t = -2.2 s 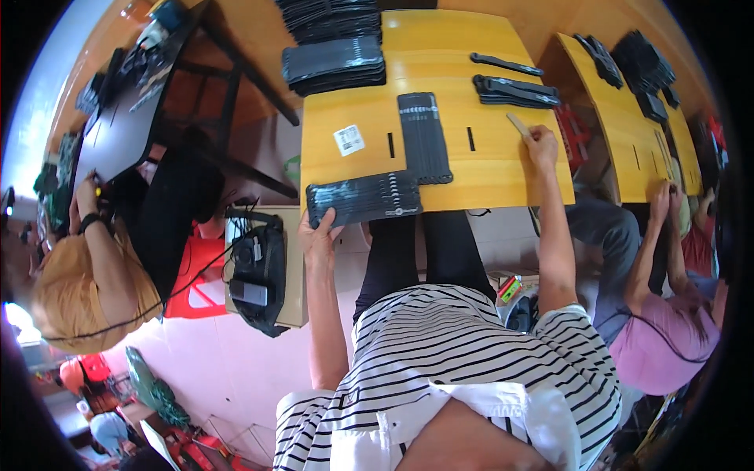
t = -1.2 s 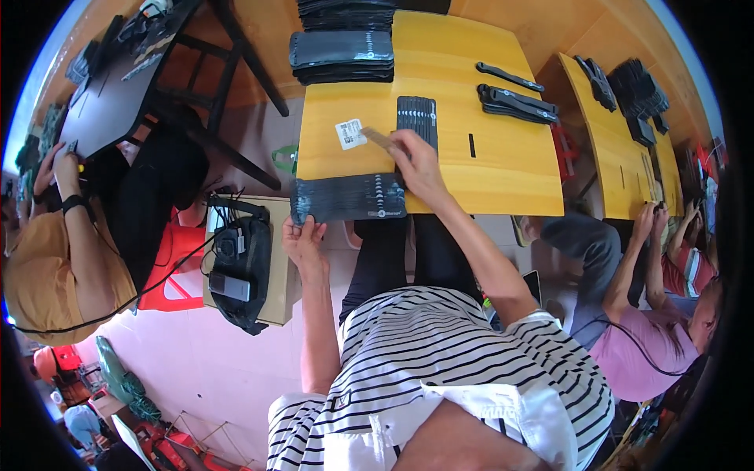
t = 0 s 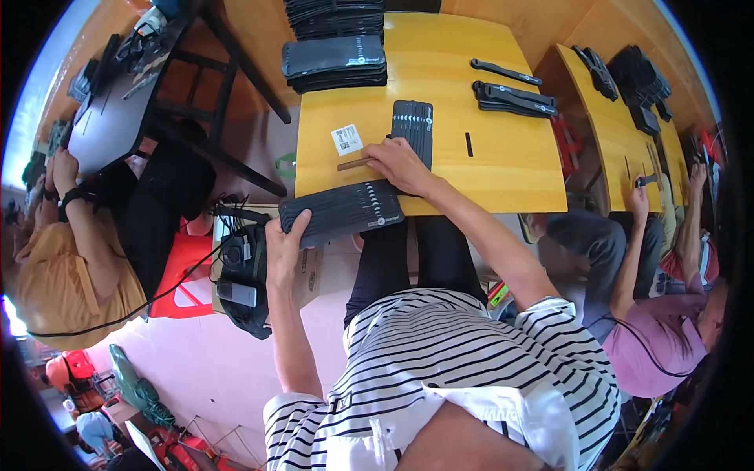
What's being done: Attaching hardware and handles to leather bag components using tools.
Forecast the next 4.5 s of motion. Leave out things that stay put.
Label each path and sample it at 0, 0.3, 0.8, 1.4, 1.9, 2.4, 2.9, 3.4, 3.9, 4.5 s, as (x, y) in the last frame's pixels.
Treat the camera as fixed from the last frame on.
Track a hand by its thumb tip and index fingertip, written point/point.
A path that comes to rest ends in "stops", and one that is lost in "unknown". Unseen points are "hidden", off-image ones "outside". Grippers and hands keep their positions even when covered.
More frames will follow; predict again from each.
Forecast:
wide stack of black strap sheets: (342, 212) (351, 210) (342, 220) (297, 238) (325, 213) (325, 213) (325, 210) (315, 212) (321, 138) (333, 29)
black ribbed strap sheet: (412, 133) (413, 135) (394, 114) (439, 87) (438, 105) stops
flat tan scraper strip: (353, 164) (353, 159) (322, 138) (376, 122) (378, 166) (375, 179) (374, 180) (381, 177) stops
left hand: (305, 213)/(308, 214) (325, 226)/(319, 225) (313, 270)/(306, 267) (255, 267)/(255, 257) (292, 225)/(295, 225) (292, 223)/(295, 222) (289, 219)/(294, 219) (281, 222)/(281, 220) (280, 150)/(286, 150) (282, 54)/(292, 40)
right hand: (371, 163)/(368, 158) (369, 162)/(369, 158) (346, 134)/(349, 132) (398, 117)/(402, 111) (388, 166)/(391, 164) (383, 182)/(385, 174) (381, 183)/(383, 175) (392, 180)/(392, 173) (381, 123)/(378, 114) (392, 44)/(382, 36)

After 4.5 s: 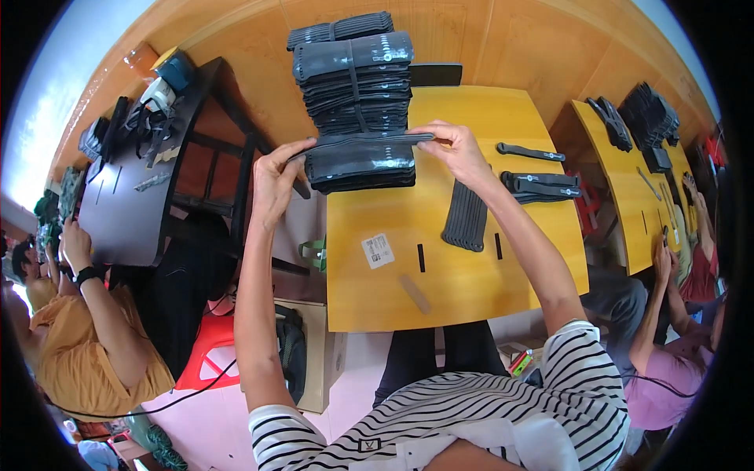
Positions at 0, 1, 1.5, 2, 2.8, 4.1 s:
wide stack of black strap sheets: (360, 141) (373, 145) stops
black ribbed strap sheet: (467, 212) (467, 212) (469, 205) (487, 221) (427, 216) (353, 169)
left hand: (304, 160)/(314, 143) (308, 180)/(328, 152) (302, 179)/(322, 147) (377, 251)/(376, 225) (366, 228)/(369, 222) (338, 159)/(330, 146)
right hand: (421, 147)/(411, 137) (420, 163)/(398, 151) (468, 191)/(463, 158) (493, 176)/(488, 165) (466, 175)/(467, 170) (414, 170)/(411, 174)

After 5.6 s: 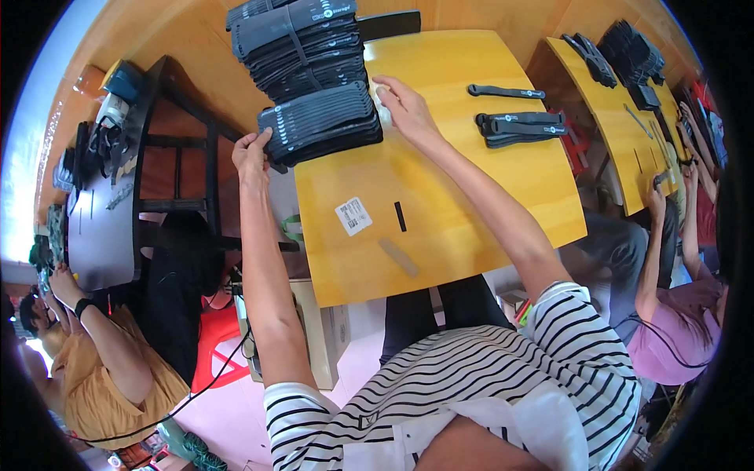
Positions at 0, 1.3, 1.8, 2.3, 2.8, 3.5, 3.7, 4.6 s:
narrow stack of black straps: (507, 92) (507, 92) (496, 93) (531, 108) (424, 248) (413, 252) (415, 250) (398, 284)
left hand: (268, 127)/(257, 133) (333, 236)/(333, 237) (332, 239)/(333, 244) (327, 238)/(328, 238) (447, 291)/(449, 285) (416, 283)/(433, 276) (429, 280)/(439, 268) (428, 314)/(425, 297)
right hand: (379, 97)/(375, 91) (426, 91)/(424, 102) (500, 98)/(498, 87) (521, 109)/(524, 115) (488, 199)/(493, 174) (515, 146)/(524, 115) (495, 238)/(492, 227) (467, 299)/(455, 302)

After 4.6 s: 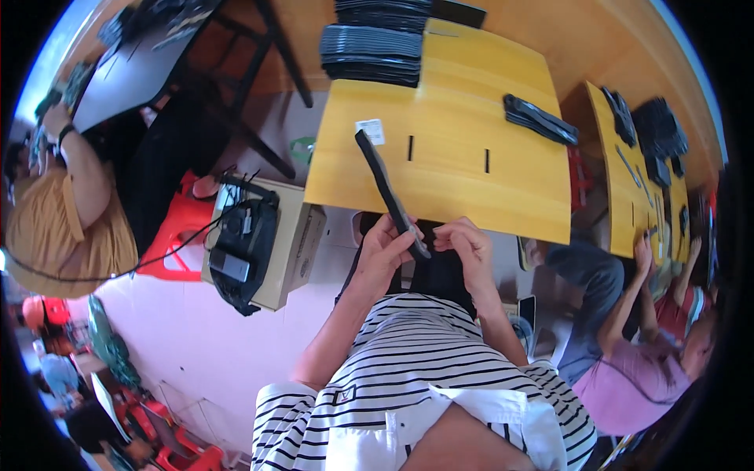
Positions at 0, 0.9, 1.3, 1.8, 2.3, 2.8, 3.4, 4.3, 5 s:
narrow stack of black straps: (390, 197) (540, 192) stops
green tote bag: (303, 151) (330, 154) (339, 158) (299, 143) (262, 103) (253, 178) (320, 312) (333, 307) (354, 279)
left hand: (409, 233)/(411, 219) (313, 148)/(304, 146) (319, 157)/(319, 159) (273, 132)/(271, 130) (220, 90)/(217, 93) (176, 152)/(166, 165) (264, 282)/(263, 284) (276, 301)/(275, 303) (319, 292)/(315, 285)
right hand: (450, 233)/(437, 235) (545, 212)/(559, 192) (545, 218)/(553, 197) (523, 225)/(526, 209) (500, 220)/(499, 210) (423, 177)/(407, 154) (352, 364)/(322, 353) (382, 348)/(356, 336) (279, 264)/(275, 264)

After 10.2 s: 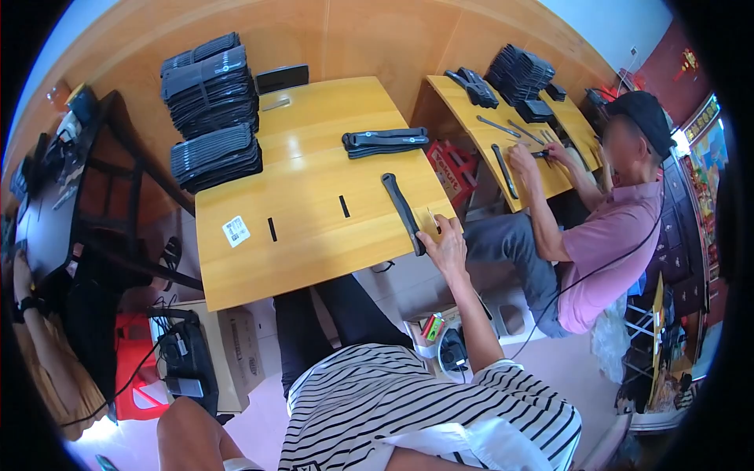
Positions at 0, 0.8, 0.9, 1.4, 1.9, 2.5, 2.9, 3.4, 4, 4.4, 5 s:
narrow stack of black straps: (404, 213) (398, 203) (387, 196) (270, 271) (279, 258) (270, 249) (270, 276) (332, 329) (336, 319) (292, 301) (292, 255)
orange-handled awl tool: (438, 230) (427, 243) (422, 251) (346, 294) (363, 301) (378, 311) (370, 304) (355, 312) stops
left hand: outside (273, 295)/(281, 255) (272, 301)/(279, 266) (289, 280)/(299, 275) (304, 268)/(302, 260) (325, 269)/(305, 255) (330, 272)/(309, 262) (336, 284)/(323, 275) (338, 286)/(327, 270) (325, 286)/(317, 271) (310, 276)/(314, 267)
right hand: (420, 234)/(435, 219) (413, 235)/(414, 234) (405, 239)/(401, 233) (338, 275)/(324, 279) (361, 296)/(340, 275) (363, 294)/(346, 269) (359, 288)/(345, 263) (347, 284)/(336, 260) (348, 286)/(342, 262) (348, 291)/(335, 275) (350, 303)/(334, 289)

